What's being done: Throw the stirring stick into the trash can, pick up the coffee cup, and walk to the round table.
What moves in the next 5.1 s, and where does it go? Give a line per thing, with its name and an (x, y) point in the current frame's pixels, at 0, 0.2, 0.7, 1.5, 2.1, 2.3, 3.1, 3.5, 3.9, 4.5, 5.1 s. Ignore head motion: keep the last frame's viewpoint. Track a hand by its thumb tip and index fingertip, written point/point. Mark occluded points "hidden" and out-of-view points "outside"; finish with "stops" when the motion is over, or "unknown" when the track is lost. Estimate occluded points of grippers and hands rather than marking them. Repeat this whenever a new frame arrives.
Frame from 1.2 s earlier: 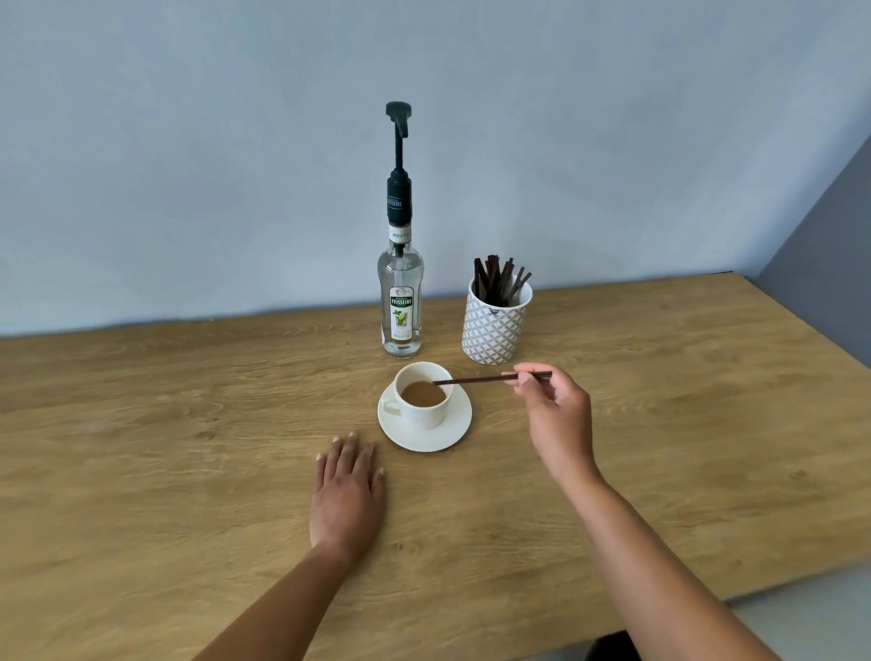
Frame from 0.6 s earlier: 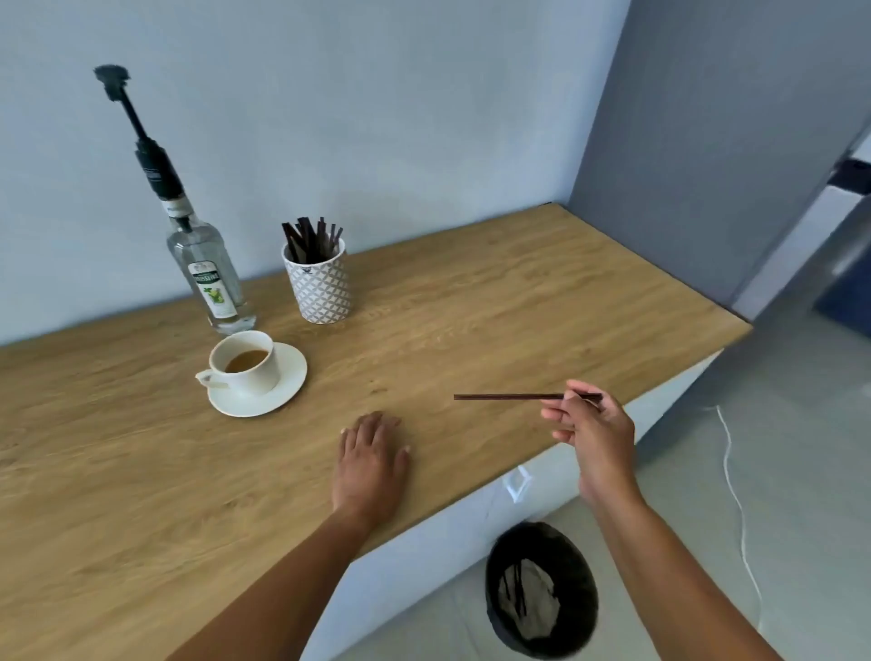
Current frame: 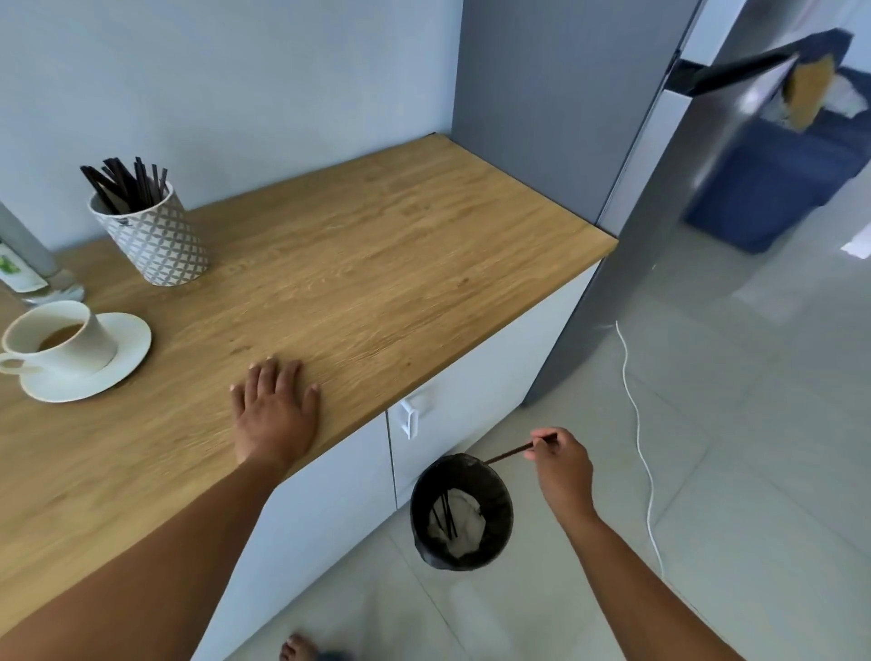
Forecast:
white coffee cup with saucer: (74, 349) (74, 349) (74, 349) (74, 349) (83, 353) (86, 351) (88, 355) (86, 356) (80, 372) outside outside
left hand: (311, 383)/(291, 362) (310, 383)/(292, 361) (302, 387)/(295, 366) (4, 406)/(1, 391) (9, 369)/outside (8, 363)/(3, 349) (30, 385)/(20, 365) (29, 386)/(13, 366) (13, 407)/(10, 394) outside outside
right hand: (540, 444)/(529, 437) (522, 442)/(518, 430) (439, 377)/(425, 364) (143, 335)/(132, 331) (147, 331)/(161, 316) (149, 336)/(147, 325) (128, 333)/(129, 331) (130, 337)/(120, 326) (122, 346)/(114, 326) (6, 416)/outside outside

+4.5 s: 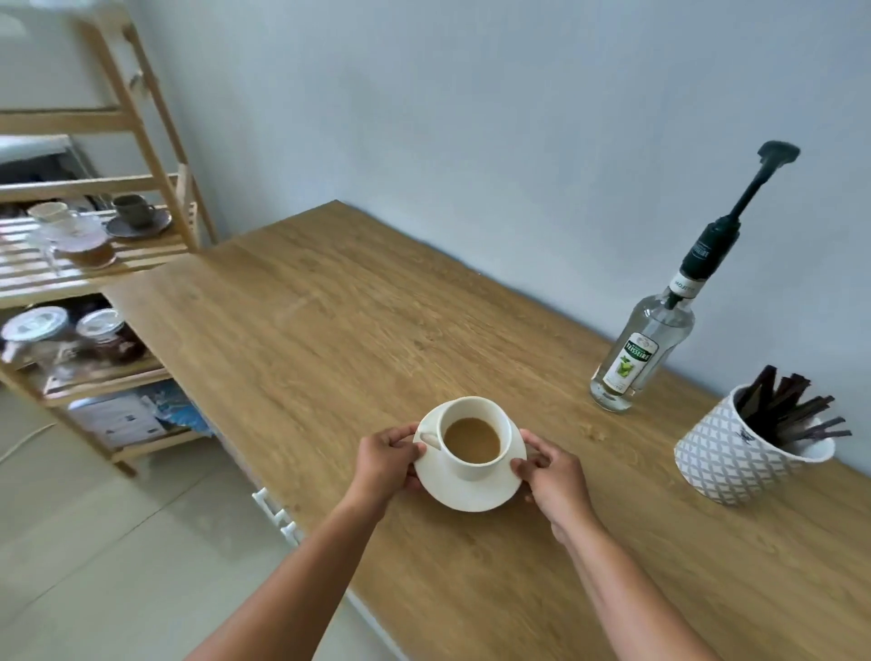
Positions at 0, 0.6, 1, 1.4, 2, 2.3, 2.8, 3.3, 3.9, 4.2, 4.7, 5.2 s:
white coffee cup with saucer: (471, 452) (190, 566) outside outside hidden hidden hidden hidden hidden hidden hidden hidden
left hand: (420, 452)/(424, 432) (95, 604)/(103, 570) outside unknown
right hand: (514, 459)/(518, 429) (255, 560)/(262, 508) outside outside unknown

